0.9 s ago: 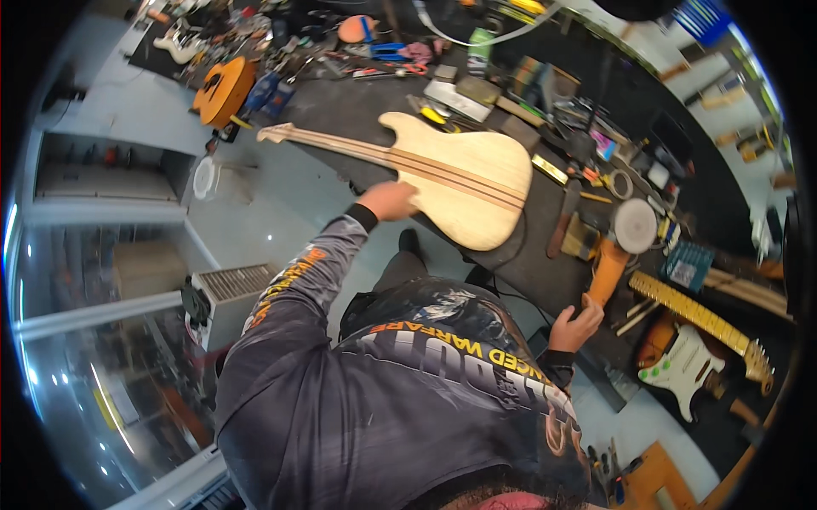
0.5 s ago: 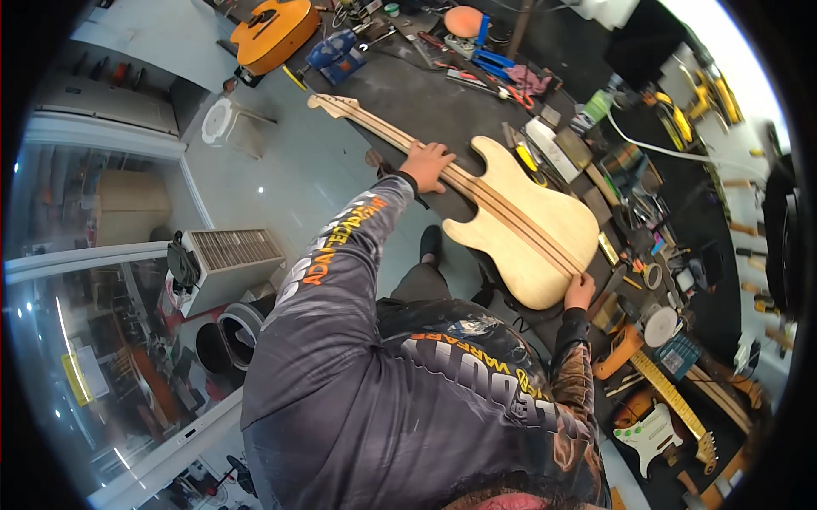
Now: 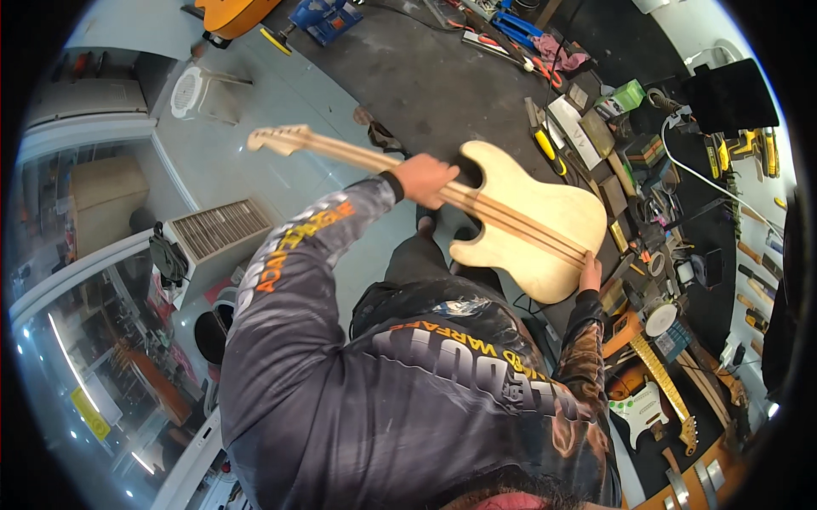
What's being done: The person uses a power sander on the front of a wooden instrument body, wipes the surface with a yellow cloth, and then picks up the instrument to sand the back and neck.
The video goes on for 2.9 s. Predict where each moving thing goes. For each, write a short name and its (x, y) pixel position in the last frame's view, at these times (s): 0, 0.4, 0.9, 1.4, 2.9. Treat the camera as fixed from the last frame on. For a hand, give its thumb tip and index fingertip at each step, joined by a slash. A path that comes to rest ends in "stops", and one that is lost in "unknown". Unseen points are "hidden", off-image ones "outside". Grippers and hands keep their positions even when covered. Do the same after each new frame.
unfinished pale wooden guitar with striped neck: (500, 214) (448, 241) (463, 231) (468, 229) (406, 157)
left hand: (440, 199)/(445, 176) (388, 259)/(383, 244) (411, 271)/(399, 260) (434, 264)/(417, 252) (367, 235)/(354, 228)
right hand: (590, 249)/(587, 253) (548, 215)/(556, 210) (551, 177)/(555, 160) (546, 179)/(559, 155) (501, 160)/(509, 140)

